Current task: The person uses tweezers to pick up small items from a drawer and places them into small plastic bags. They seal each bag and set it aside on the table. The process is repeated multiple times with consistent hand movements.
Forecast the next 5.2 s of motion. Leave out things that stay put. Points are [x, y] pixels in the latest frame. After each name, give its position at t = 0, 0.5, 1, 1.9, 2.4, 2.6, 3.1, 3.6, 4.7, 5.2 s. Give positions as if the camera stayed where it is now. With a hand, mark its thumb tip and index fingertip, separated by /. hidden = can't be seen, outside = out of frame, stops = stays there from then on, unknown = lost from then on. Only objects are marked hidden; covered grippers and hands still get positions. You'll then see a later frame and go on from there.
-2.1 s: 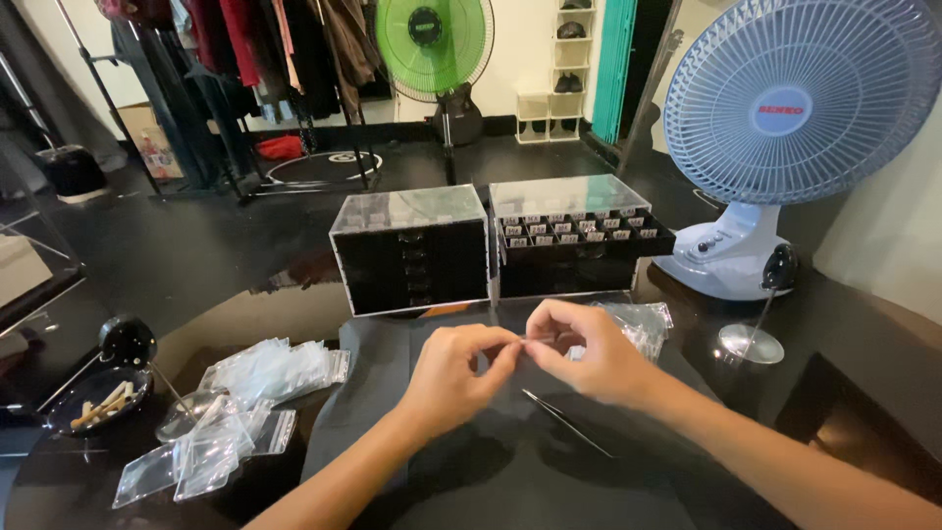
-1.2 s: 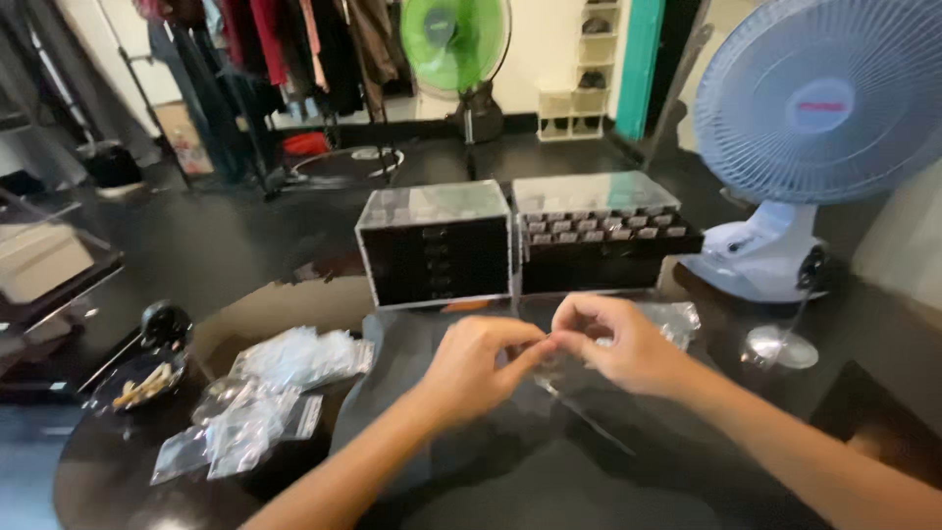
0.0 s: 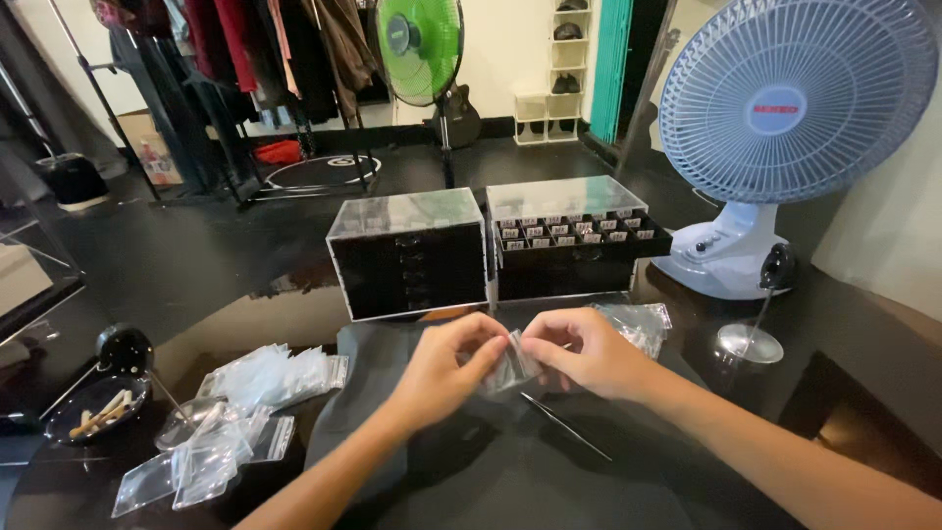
metal tweezers: [565, 425] [565, 425] [565, 425] [565, 425] [570, 424] [566, 352] [640, 206] [633, 214] [616, 229] [564, 293]
small clear zip bag: [509, 367] [505, 368] [505, 371] [511, 360] [476, 344] [473, 336] [488, 353] [488, 356] [487, 350] [484, 335]
left hand: [506, 343]/[513, 339] [510, 351]/[512, 355] [503, 349]/[513, 359] [516, 377]/[529, 327] [487, 355]/[492, 312] [485, 348]/[489, 306] [499, 371]/[501, 326] [506, 369]/[502, 332] [508, 370]/[493, 324] [512, 355]/[489, 320]
right hand: [523, 346]/[521, 357] [523, 355]/[516, 360] [520, 360]/[513, 366] [523, 358]/[528, 355] [547, 413]/[557, 413] [547, 341]/[544, 352] [646, 192]/[659, 196] [627, 212]/[639, 216] [627, 208]/[638, 217] [562, 272]/[564, 277]

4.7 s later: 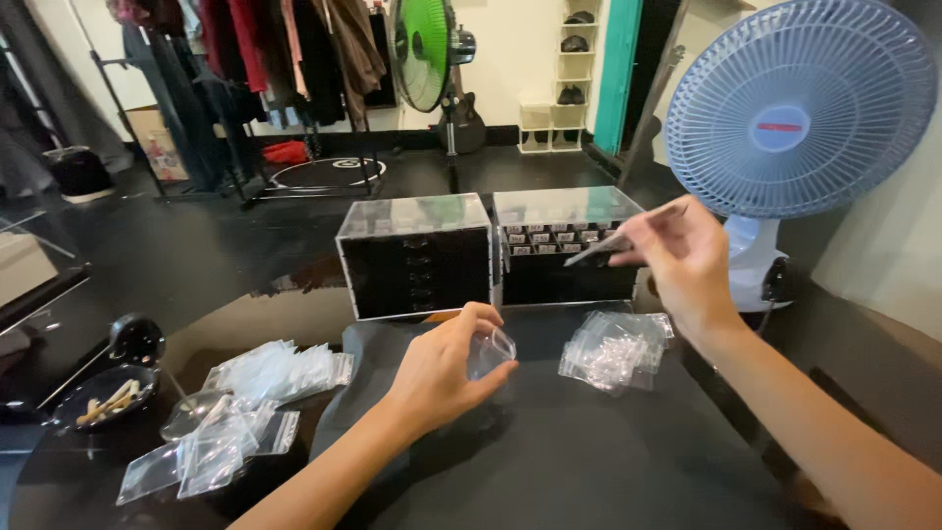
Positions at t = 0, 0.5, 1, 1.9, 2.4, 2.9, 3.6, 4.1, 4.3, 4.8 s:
metal tweezers: [621, 237] [569, 298] [550, 440] stops
small clear zip bag: [490, 352] [487, 337] [500, 359] [522, 358] [522, 346] [523, 344] [521, 355] [520, 354] [520, 354] [545, 343]
left hand: [510, 372]/[497, 327] [514, 357]/[493, 323] [498, 336]/[508, 330] [519, 353]/[515, 348] [512, 344]/[513, 347] [513, 345]/[516, 345] [517, 360]/[514, 356] [511, 352]/[507, 351] [513, 354]/[510, 353] [480, 345]/[465, 344]
right hand: [632, 216]/[643, 226] [566, 277]/[568, 282] [514, 375]/[520, 361] [528, 351]/[525, 347] [536, 342]/[534, 339] [536, 341]/[533, 339] [524, 356]/[520, 350] [527, 358]/[523, 352] [528, 362]/[524, 355] [551, 346]/[547, 344]

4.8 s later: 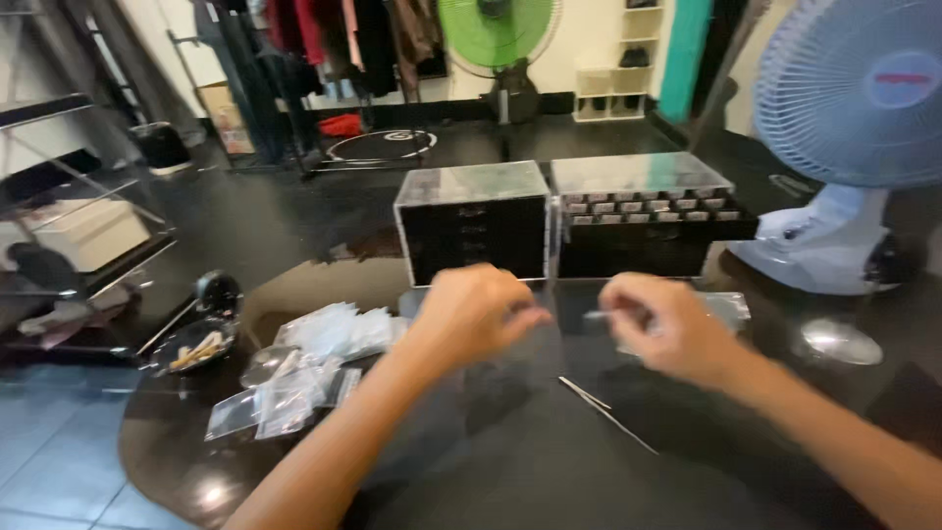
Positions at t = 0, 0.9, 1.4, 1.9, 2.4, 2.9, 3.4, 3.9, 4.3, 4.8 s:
small clear zip bag: hidden hidden [574, 324] [576, 343] [583, 324] [576, 362] [588, 370] [595, 354] [583, 348] [558, 323]
left hand: [538, 315]/[523, 313] [351, 286]/[334, 298] [567, 325]/[576, 305] [578, 331]/[579, 315] [574, 319]/[587, 315] [584, 339]/[588, 340] [586, 352]/[588, 356] [595, 356]/[577, 355] [595, 373]/[601, 334] [566, 336]/[570, 303]
right hand: [613, 319]/[609, 318] [607, 331]/[602, 332] [588, 334]/[582, 323] [583, 334]/[573, 345] [591, 321]/[602, 306] [585, 359]/[578, 363] [587, 361]/[589, 374] [579, 353]/[590, 356] [584, 347]/[587, 357] [605, 343]/[589, 345]

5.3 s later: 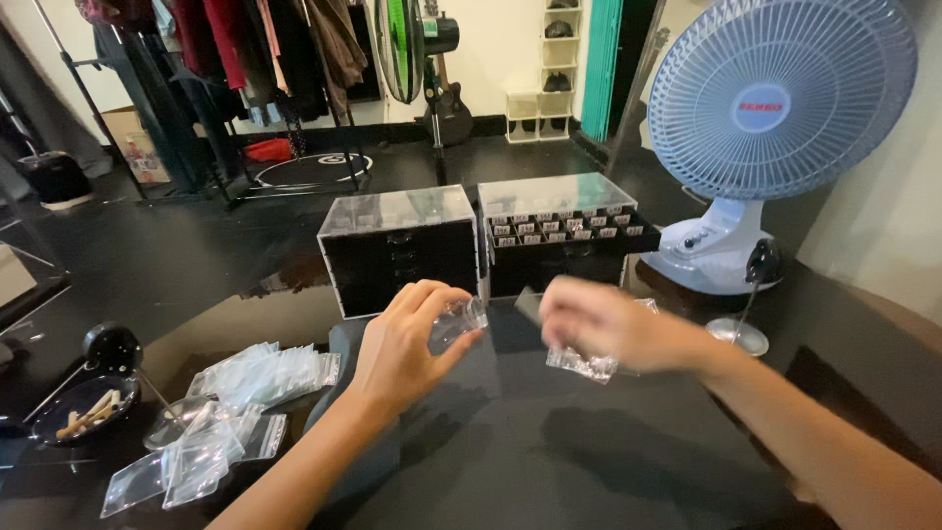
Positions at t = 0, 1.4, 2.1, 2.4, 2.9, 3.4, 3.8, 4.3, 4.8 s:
metal tweezers: [556, 321] [623, 220] [602, 227] [545, 288] [557, 415] [549, 420] stops
small clear zip bag: [459, 322] [487, 351] [483, 338] [486, 332] [479, 326] [499, 355] [512, 343] stops
left hand: [478, 332]/[467, 303] [503, 371]/[495, 337] [502, 351]/[495, 333] [505, 346]/[494, 327] [493, 333]/[476, 318] [517, 362]/[489, 359] [513, 349]/[507, 348] stops
right hand: [551, 324]/[552, 338] [615, 217]/[629, 224] [609, 217]/[623, 217] [543, 279]/[561, 280] [530, 400]/[517, 389] [522, 351]/[511, 352] [524, 341]/[522, 347] [519, 349]/[519, 352] [521, 347]/[519, 342]

